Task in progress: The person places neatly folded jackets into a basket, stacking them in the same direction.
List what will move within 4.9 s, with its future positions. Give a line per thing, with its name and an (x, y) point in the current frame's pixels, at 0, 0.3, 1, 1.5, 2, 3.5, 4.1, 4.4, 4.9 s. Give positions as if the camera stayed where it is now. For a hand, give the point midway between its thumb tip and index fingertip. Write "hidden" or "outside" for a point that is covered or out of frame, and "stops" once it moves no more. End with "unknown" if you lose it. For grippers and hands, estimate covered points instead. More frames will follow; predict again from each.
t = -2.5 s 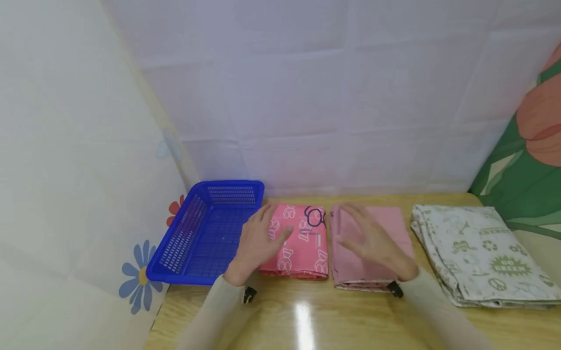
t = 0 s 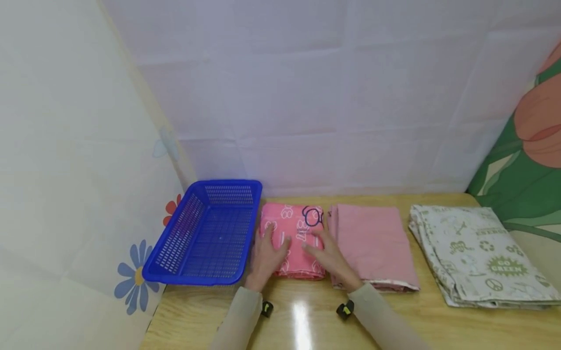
bright pink patterned folded jacket: (293, 240) (291, 241) (292, 243) (294, 240) (298, 234) (279, 218) (254, 221) (243, 219) (227, 220)
left hand: (271, 230) (271, 231) (271, 231) (273, 227) (274, 225) (254, 207) (227, 206) (217, 205) (202, 206)
right hand: (296, 236) (296, 237) (296, 236) (299, 235) (306, 228) (293, 209) (265, 213) (256, 212) (241, 213)

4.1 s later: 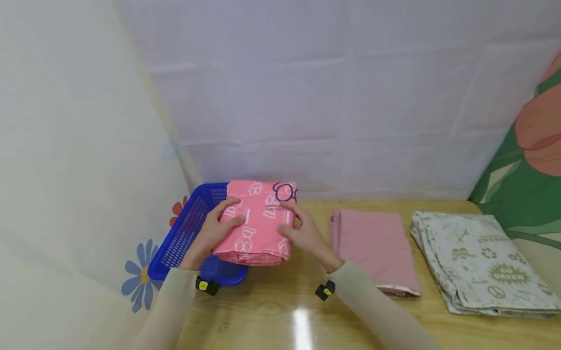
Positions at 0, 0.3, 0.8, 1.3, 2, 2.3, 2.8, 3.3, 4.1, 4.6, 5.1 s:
bright pink patterned folded jacket: (258, 222) (247, 220) (232, 221) (222, 222) (215, 230) (214, 230) (214, 235) (218, 238) stops
left hand: (232, 208) (222, 207) (207, 207) (198, 208) (190, 214) (190, 216) (186, 216) (195, 214) (219, 212) (233, 213) (247, 214)
right hand: (269, 214) (260, 214) (245, 214) (233, 216) (225, 223) (224, 225) (221, 225) (222, 225) (248, 219) (273, 220) (285, 224)

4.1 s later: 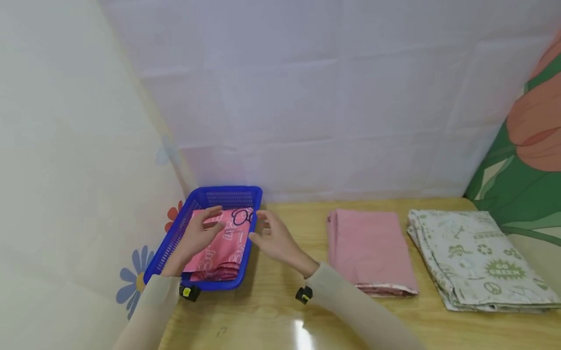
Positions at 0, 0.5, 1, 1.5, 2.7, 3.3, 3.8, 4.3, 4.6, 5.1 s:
left hand: (214, 215) (228, 216) (242, 216) (252, 219) (293, 232) (315, 239) (324, 239) (331, 241) stops
right hand: (243, 222) (268, 222) (281, 226) (298, 226) (347, 229) (362, 232) (375, 237) (381, 241) stops

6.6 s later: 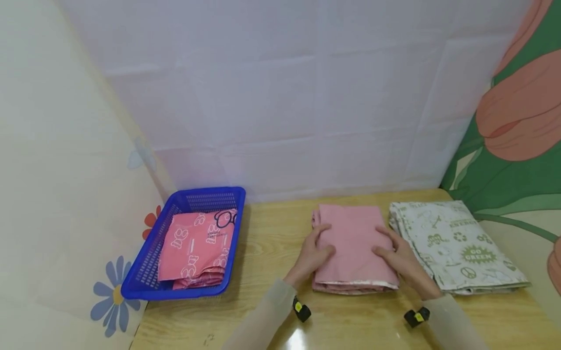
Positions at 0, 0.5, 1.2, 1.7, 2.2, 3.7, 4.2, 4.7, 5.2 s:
plain light pink folded jacket: (352, 247) (348, 244) (334, 239) (321, 235) (307, 232) (254, 228) (236, 225) (221, 223) (207, 222)
left hand: (323, 236) (318, 233) (302, 226) (289, 223) (273, 220) (218, 217) (202, 215) (188, 213) (176, 210)
right hand: (366, 237) (362, 234) (350, 227) (338, 223) (326, 220) (274, 213) (257, 211) (242, 213) (229, 213)

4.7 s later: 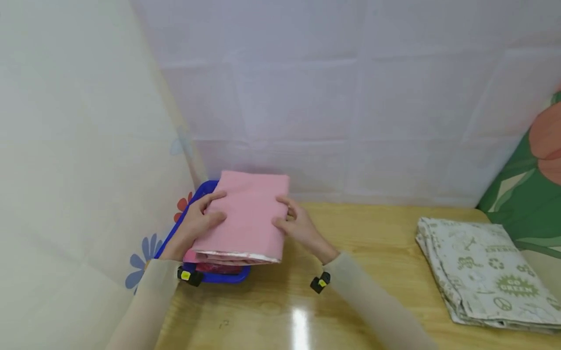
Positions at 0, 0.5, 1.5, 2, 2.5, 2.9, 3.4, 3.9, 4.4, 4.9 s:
plain light pink folded jacket: (245, 216) (232, 213) (220, 221) (218, 227) stops
left hand: (215, 203) (205, 199) (192, 206) (195, 212) (188, 209) (191, 208) (201, 205) (213, 204) (230, 202) (250, 205)
right hand: (265, 209) (253, 207) (233, 213) (231, 220) (229, 222) (233, 221) (239, 217) (250, 216) (273, 210) (299, 208)

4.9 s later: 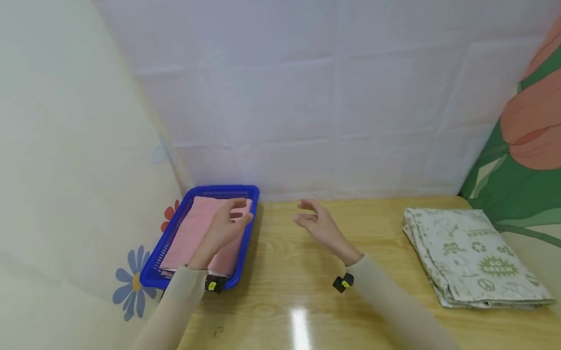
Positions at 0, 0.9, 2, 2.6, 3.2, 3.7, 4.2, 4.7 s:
left hand: (238, 208) (263, 210) (302, 220) (337, 226) (363, 232) (385, 246) (404, 256) (422, 262)
right hand: (288, 208) (326, 208) (378, 211) (408, 217) (429, 220) (447, 222) (460, 224) (475, 231)

